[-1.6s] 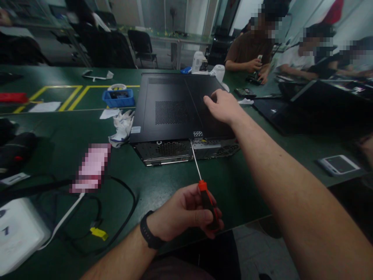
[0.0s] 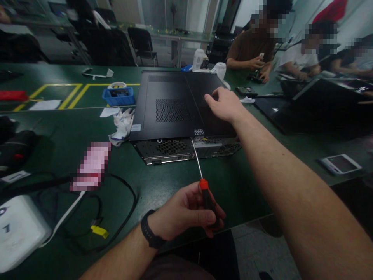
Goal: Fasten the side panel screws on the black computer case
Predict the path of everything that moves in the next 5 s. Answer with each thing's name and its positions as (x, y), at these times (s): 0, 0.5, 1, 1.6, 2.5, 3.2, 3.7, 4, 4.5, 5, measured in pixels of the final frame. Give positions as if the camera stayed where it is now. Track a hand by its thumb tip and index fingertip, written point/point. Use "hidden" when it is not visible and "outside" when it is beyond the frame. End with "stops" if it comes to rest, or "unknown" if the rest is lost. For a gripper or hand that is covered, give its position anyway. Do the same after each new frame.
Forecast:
red and black screwdriver: (204, 185) (205, 184) (204, 185) (202, 185) (202, 186) (212, 184) (204, 185) (204, 186) (207, 185) (203, 185)
left hand: (215, 219)/(212, 202) (214, 218)/(219, 200) (212, 213)/(215, 202) (214, 220)/(211, 201) (215, 220)/(214, 205) (225, 214)/(228, 201) (214, 214)/(217, 207) (213, 212)/(216, 206) (216, 215)/(228, 208) (217, 218)/(218, 212)

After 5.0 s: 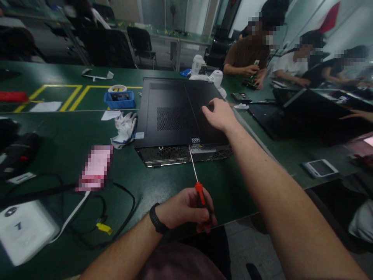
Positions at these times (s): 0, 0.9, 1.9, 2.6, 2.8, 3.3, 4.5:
left hand: (209, 215)/(211, 210) (212, 217)/(212, 212) (213, 213)/(214, 209) (213, 212)/(217, 210) (213, 215)/(220, 209) (213, 212)/(215, 209) (213, 217)/(220, 213)

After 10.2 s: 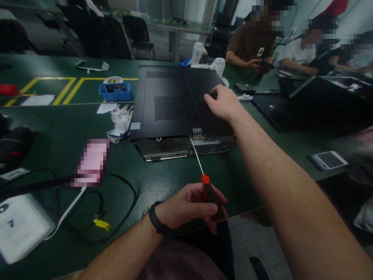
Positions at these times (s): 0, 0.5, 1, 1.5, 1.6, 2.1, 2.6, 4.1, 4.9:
left hand: (218, 210)/(224, 204) (219, 214)/(217, 207) (221, 210)/(218, 210) (219, 211)/(223, 205) (220, 211)/(219, 208) (219, 211)/(224, 205) (219, 210)/(224, 204) (219, 211)/(222, 205) (221, 213)/(217, 208)

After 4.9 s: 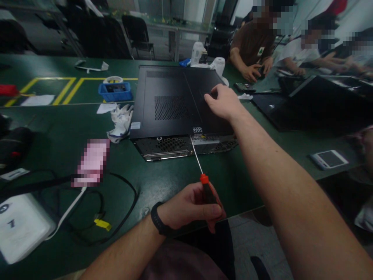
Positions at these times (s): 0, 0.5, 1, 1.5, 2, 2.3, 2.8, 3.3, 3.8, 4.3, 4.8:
left hand: (222, 212)/(217, 207) (221, 213)/(221, 207) (219, 212)/(223, 205) (221, 211)/(225, 205) (219, 211)/(225, 203) (220, 212)/(219, 209) (221, 212)/(221, 208) (221, 211)/(226, 205) (220, 211)/(226, 203) (221, 213)/(221, 207) (223, 215)/(221, 209)

